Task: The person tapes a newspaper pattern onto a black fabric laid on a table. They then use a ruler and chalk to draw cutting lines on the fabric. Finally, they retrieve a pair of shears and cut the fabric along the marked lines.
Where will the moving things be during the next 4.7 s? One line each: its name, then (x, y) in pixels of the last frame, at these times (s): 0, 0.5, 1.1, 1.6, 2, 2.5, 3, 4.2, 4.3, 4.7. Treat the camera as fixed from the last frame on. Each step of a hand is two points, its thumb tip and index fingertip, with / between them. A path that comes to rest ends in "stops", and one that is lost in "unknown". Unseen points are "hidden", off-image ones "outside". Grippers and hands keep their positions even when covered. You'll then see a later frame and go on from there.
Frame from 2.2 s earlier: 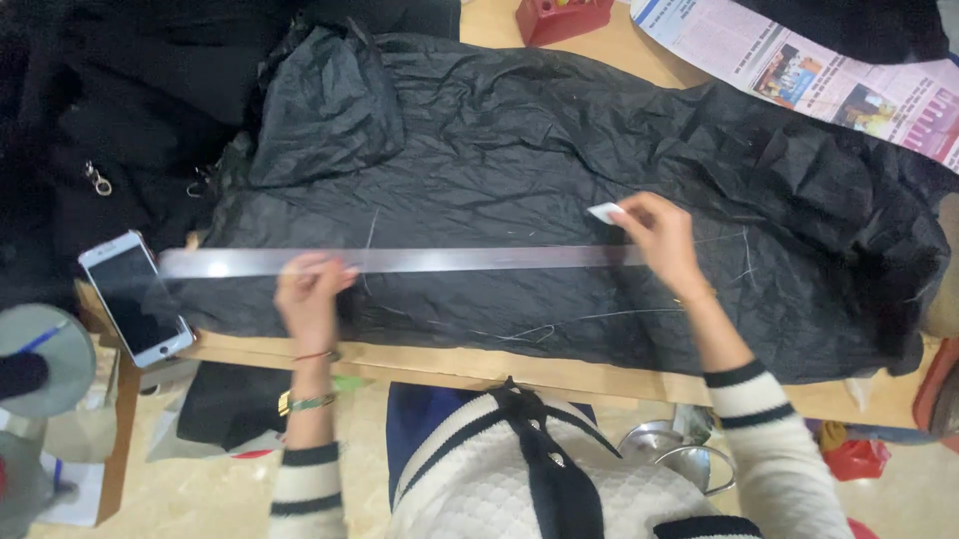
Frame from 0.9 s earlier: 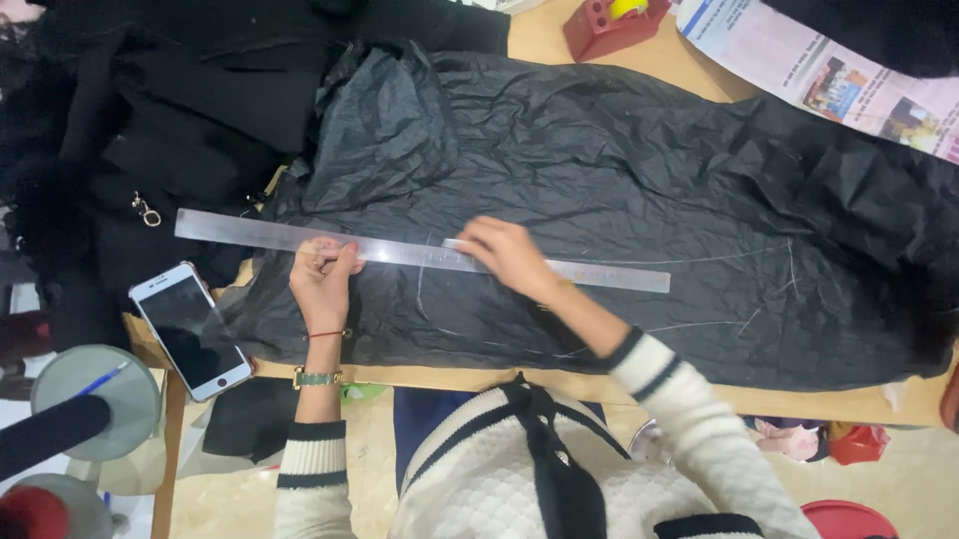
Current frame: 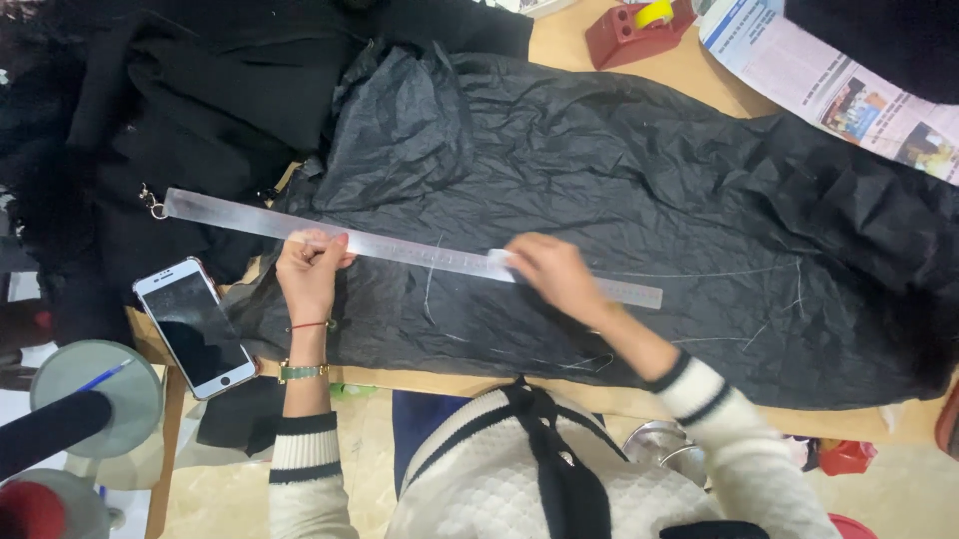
clear plastic ruler: (415, 253) (410, 256) (415, 255) (531, 304) (623, 326) (589, 276) (588, 286) (598, 289) (595, 288) (601, 281)
white tailor's chalk: (499, 259) (502, 243) (374, 239) (593, 370) (707, 395) (888, 307) (791, 263) (788, 265) (772, 265) (636, 272)
left hand: (342, 234)/(327, 240) (339, 240)/(325, 245) (341, 240)/(325, 243) (441, 285)/(428, 278) (520, 285)/(507, 279) (523, 279)/(511, 272) (548, 287)/(533, 285) (560, 290)/(549, 291) (555, 289)/(545, 290) (539, 281)/(533, 288)
right hand: (501, 254)/(501, 254) (506, 241)/(509, 243) (388, 245)/(387, 246) (599, 374)/(604, 371) (717, 398)/(722, 398) (888, 311)/(901, 304) (804, 263)/(802, 262) (797, 263)/(799, 269) (782, 263)/(782, 272) (641, 271)/(639, 276)

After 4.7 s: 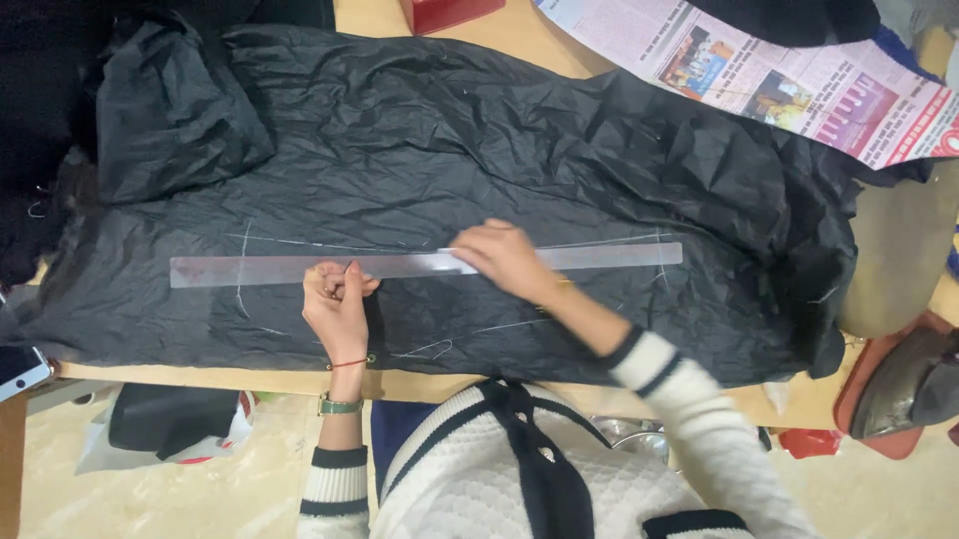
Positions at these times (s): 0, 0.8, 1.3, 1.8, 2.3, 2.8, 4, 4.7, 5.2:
clear plastic ruler: (426, 264) (369, 263) (383, 261) (437, 274) (425, 277) (421, 274) (421, 297) (566, 30) (566, 30)
white tailor's chalk: (448, 252) (567, 247) (360, 256) (662, 225) (633, 236) (622, 242) (507, 334) outside (639, 255)
left hand: (350, 266)/(343, 274) (284, 263)/(265, 279) (292, 263)/(279, 271) (365, 285)/(353, 288) (371, 286)/(358, 289) (372, 280)/(360, 285) (291, 310)/(294, 308) (246, 359)/(248, 354) (363, 332)/(372, 327)
right hand: (452, 251)/(453, 256) (573, 248)/(572, 250) (372, 257)/(369, 256) (662, 228)/(665, 225) (643, 237)/(642, 235) (629, 238)/(637, 245) (510, 324)/(514, 325) outside (654, 256)/(655, 263)

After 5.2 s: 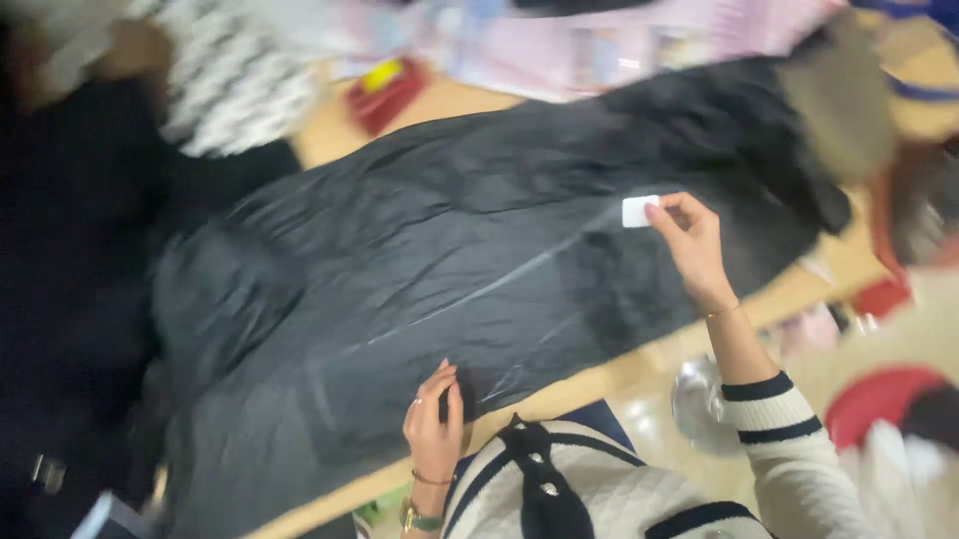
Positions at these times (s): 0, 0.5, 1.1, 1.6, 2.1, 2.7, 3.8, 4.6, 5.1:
white tailor's chalk: (638, 211) (915, 235) (939, 252) (949, 248) (935, 260) hidden hidden hidden hidden
left hand: (453, 386)/(458, 379) (600, 318)/(603, 311) (736, 282)/(737, 277) (723, 295)/(725, 290) (669, 339)/(677, 335) (602, 411)/(591, 404) (569, 494)/(550, 495) outside unknown
right hand: (651, 206)/(654, 211) (928, 234)/(925, 248) (951, 246)/(955, 248) (949, 245)/(947, 247) (955, 262)/outside (643, 317)/(636, 301) (516, 407)/(491, 394) (471, 491)/(472, 479) outside

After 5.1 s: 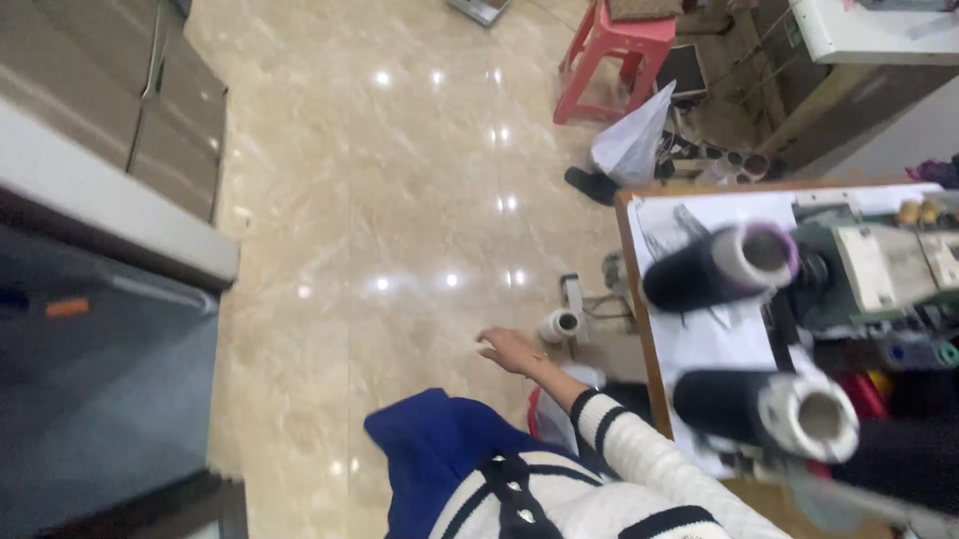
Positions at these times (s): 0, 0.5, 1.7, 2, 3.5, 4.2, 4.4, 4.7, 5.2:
large black tailor's shears: hidden hidden outside outside outside (322, 17) (296, 95) (300, 351) outside
right hand: (478, 350)/(476, 340) (518, 182)/(521, 182) outside outside (523, 1)/(536, 12) (349, 49)/(306, 72) (328, 118)/(282, 149) (323, 338)/(295, 377) outside

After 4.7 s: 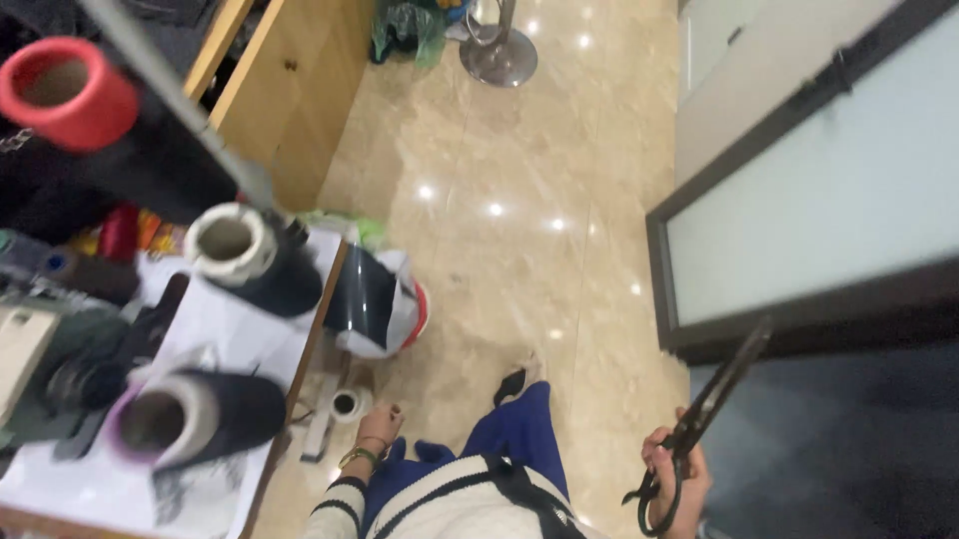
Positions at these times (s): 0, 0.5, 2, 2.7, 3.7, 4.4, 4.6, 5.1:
large black tailor's shears: (689, 430) (608, 37) outside outside outside outside outside outside
left hand: (402, 414)/(400, 411) (440, 278)/(439, 281) outside outside outside stops
right hand: (660, 439)/(680, 409) (623, 73)/(605, 106) outside outside outside outside outside outside

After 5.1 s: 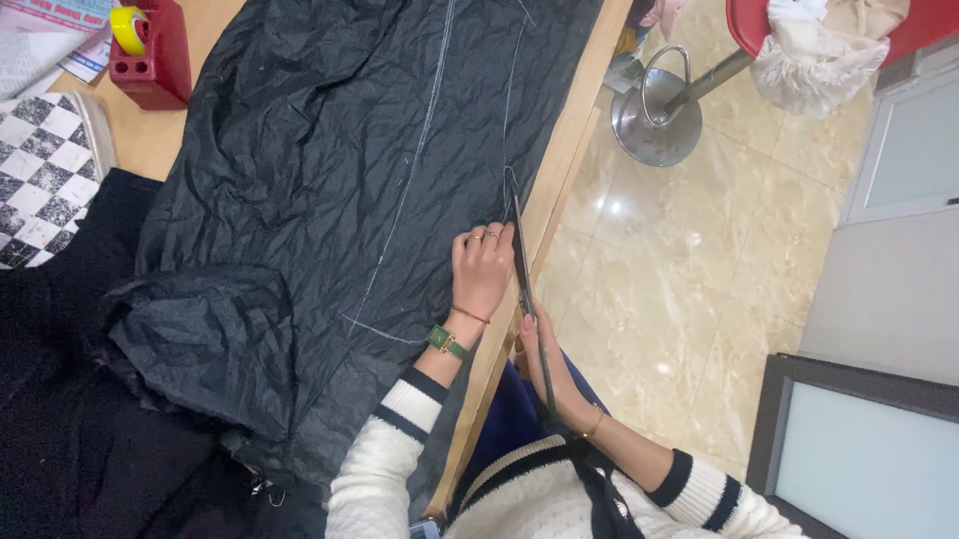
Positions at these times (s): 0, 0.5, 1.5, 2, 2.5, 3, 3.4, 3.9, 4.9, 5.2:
large black tailor's shears: (527, 299) (523, 292) (513, 242) (511, 236) (510, 227) (507, 196) (507, 185) (511, 167) (514, 108) (513, 106)
left hand: (504, 243)/(510, 228) (502, 242)/(508, 228) (488, 232)/(498, 220) (485, 232)/(494, 219) (482, 232)/(490, 220) (474, 229)/(480, 217) (472, 229)/(475, 217) (468, 231)/(472, 219) stops
right hand: (526, 315)/(524, 298) (523, 311)/(516, 298) (507, 251)/(492, 271) (503, 241)/(488, 262) (505, 228)/(487, 255) (498, 189)/(483, 222) (498, 179)/(485, 213) (504, 158)/(486, 195) (512, 96)/(490, 140) (512, 94)/(492, 136)

